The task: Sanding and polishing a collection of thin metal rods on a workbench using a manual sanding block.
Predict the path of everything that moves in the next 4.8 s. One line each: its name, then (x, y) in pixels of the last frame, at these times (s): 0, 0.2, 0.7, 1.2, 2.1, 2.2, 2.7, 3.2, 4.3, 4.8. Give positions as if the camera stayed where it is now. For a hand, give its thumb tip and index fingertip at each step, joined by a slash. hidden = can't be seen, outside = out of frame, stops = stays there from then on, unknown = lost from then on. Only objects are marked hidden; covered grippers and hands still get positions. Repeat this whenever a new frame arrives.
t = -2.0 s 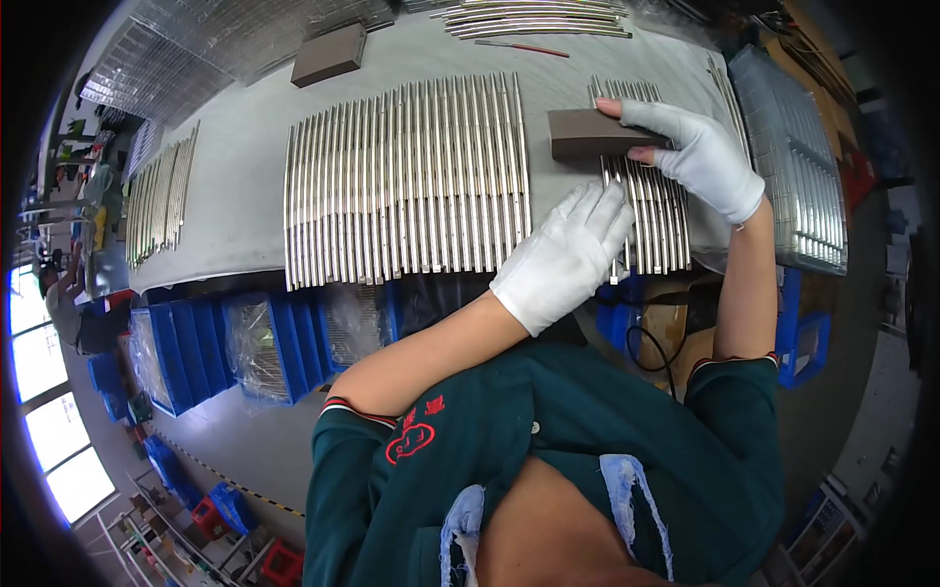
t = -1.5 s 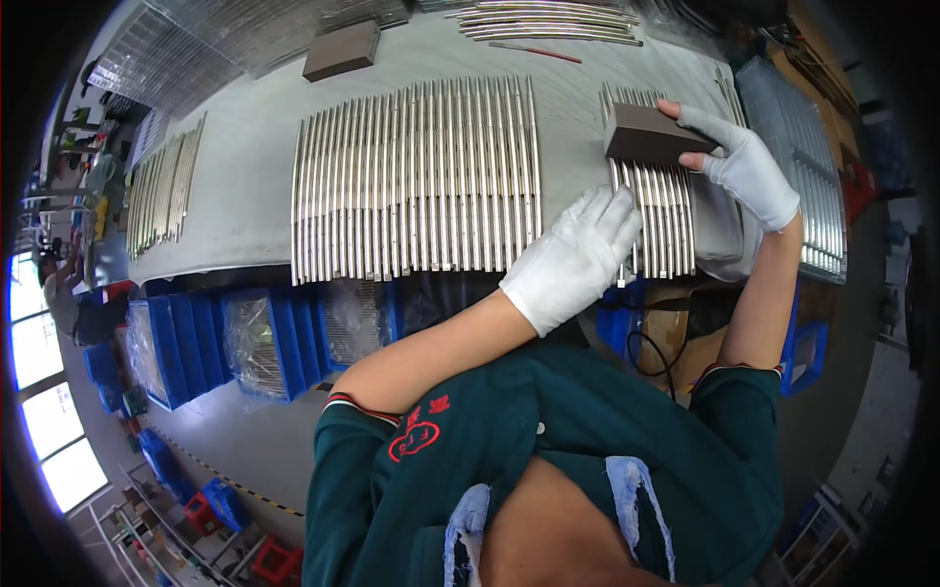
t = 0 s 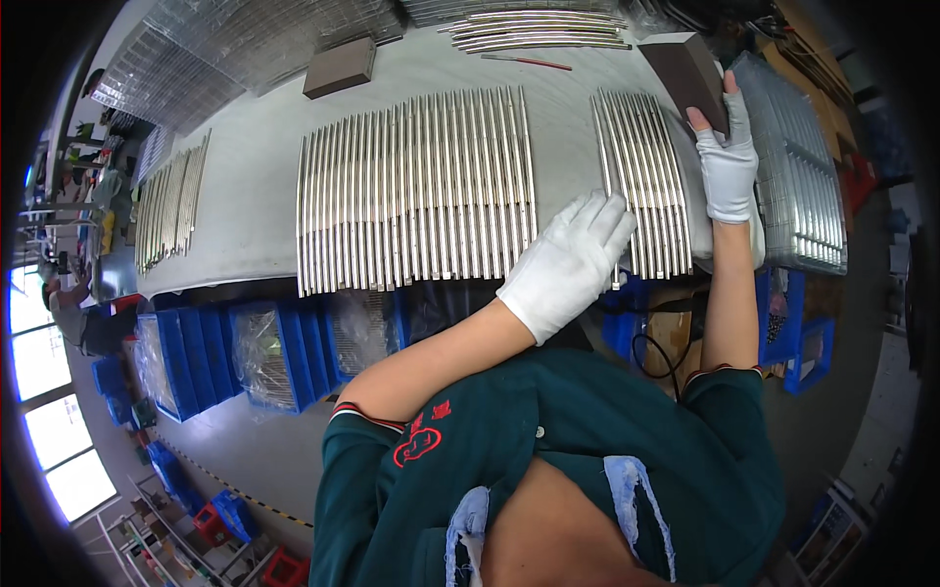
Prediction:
brown sanding block: (687, 79) (699, 80) (699, 81) (695, 80) (615, 141) (656, 134) (676, 118) (696, 119) (666, 158) (713, 101)
thin metal rod: (607, 185) (591, 184) (540, 165) (541, 176) stops
thin metal rod: hidden (618, 179) (618, 179) (618, 179) (616, 181) (617, 181) (614, 180) (554, 178) stops
left hand: (611, 272)/(627, 214) (601, 294)/(602, 214) (587, 295)/(575, 200) (619, 288)/(620, 198) (613, 255)/(636, 209) (615, 254)/(637, 210) (618, 262)/(636, 209) (630, 273)/(643, 207) (632, 261)/(650, 222) (630, 261)/(650, 221)
right hand: (687, 110)/(722, 73) (698, 110)/(735, 76) (697, 110)/(737, 76) (694, 110)/(734, 77) (654, 160)/(625, 109) (672, 157)/(647, 103) (698, 151)/(692, 97) (710, 151)/(723, 101) (689, 184)/(663, 129) (724, 142)/(743, 86)

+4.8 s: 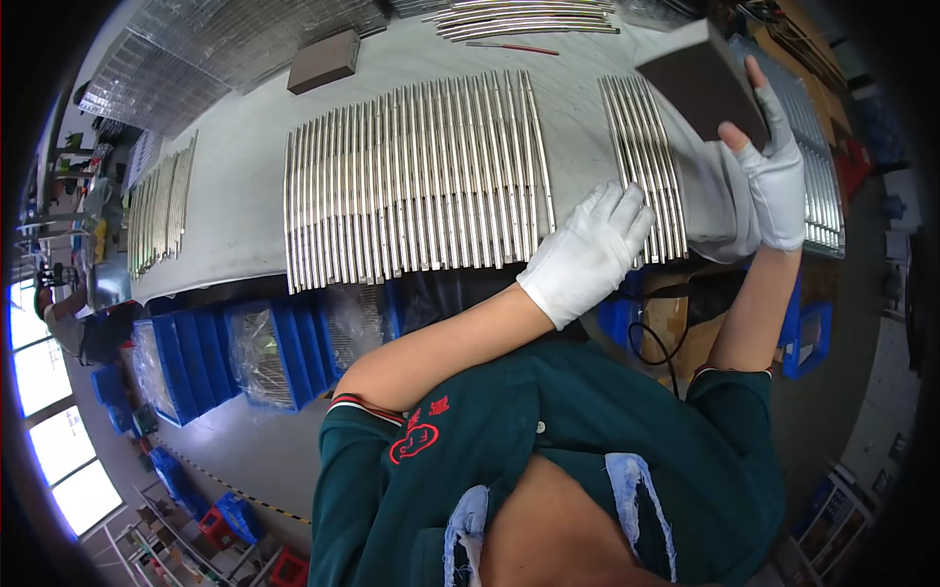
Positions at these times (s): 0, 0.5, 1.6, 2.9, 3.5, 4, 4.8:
brown sanding block: (703, 84) (660, 28) (664, 33) (674, 35) (668, 29) (664, 19) (672, 25)
small bunch of metal rods: (652, 167) (652, 167) (572, 159) (564, 163) stops
left hand: (624, 247)/(642, 207) (629, 297)/(635, 207) (604, 300)/(616, 203) (647, 256)/(642, 181) (646, 248)/(640, 174) (513, 310)/(497, 262) (486, 302)/(438, 258)
right hand: (716, 124)/(734, 68) (665, 59)/(704, 24) (668, 60)/(707, 29) (680, 59)/(707, 31) (670, 51)/(696, 23) (666, 40)/(691, 11) (679, 46)/(704, 22)

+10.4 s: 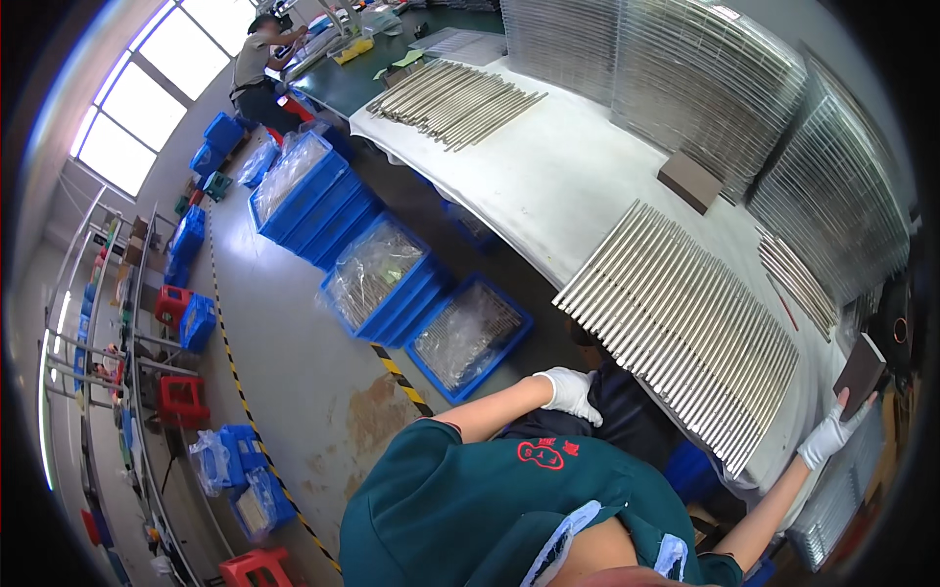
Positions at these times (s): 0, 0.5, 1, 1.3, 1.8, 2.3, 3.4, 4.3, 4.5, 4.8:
left hand: (597, 426)/(589, 374) (596, 426)/(591, 375) (597, 426)/(591, 375) (595, 426)/(589, 377) (592, 423)/(587, 382) (595, 426)/(587, 377) (593, 423)/(591, 379) (574, 387)/(565, 368) (571, 384)/(566, 366) (600, 412)/(600, 404)

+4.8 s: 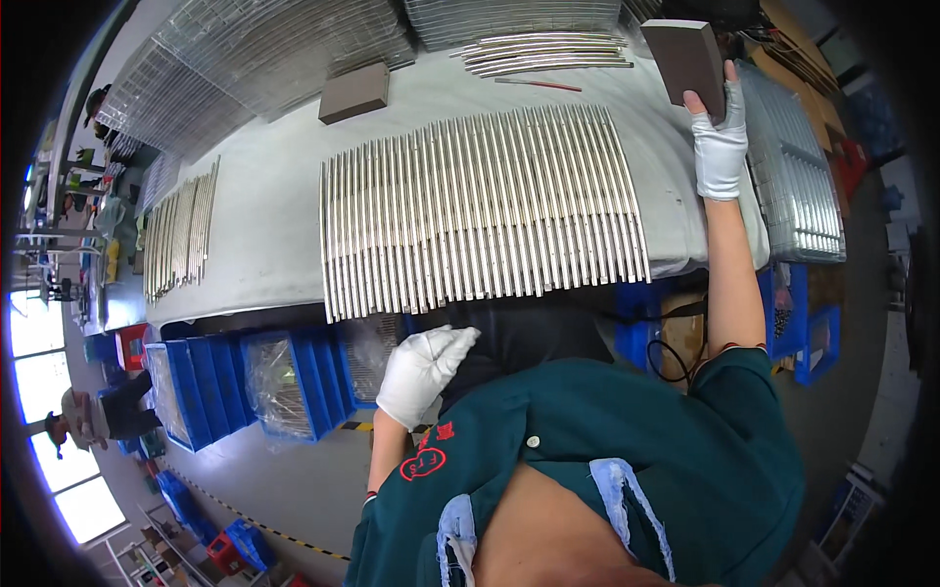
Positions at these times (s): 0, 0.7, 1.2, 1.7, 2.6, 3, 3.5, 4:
brown sanding block: (686, 63) (536, 65) (545, 40) (535, 64) (529, 62) (588, 50) (643, 131) hidden
left hand: (470, 344)/(471, 333) (651, 300)/(649, 231) (649, 298)/(647, 229) (637, 301)/(645, 241) (586, 288)/(606, 230) (613, 300)/(617, 243) (627, 249)/(620, 237) (631, 212)/(626, 194)
right hand: (681, 91)/(722, 61) (564, 70)/(546, 44) (570, 55)/(564, 25) (560, 69)/(548, 38) (548, 72)/(546, 32) (613, 76)/(607, 25) (683, 137)/(663, 103) unknown

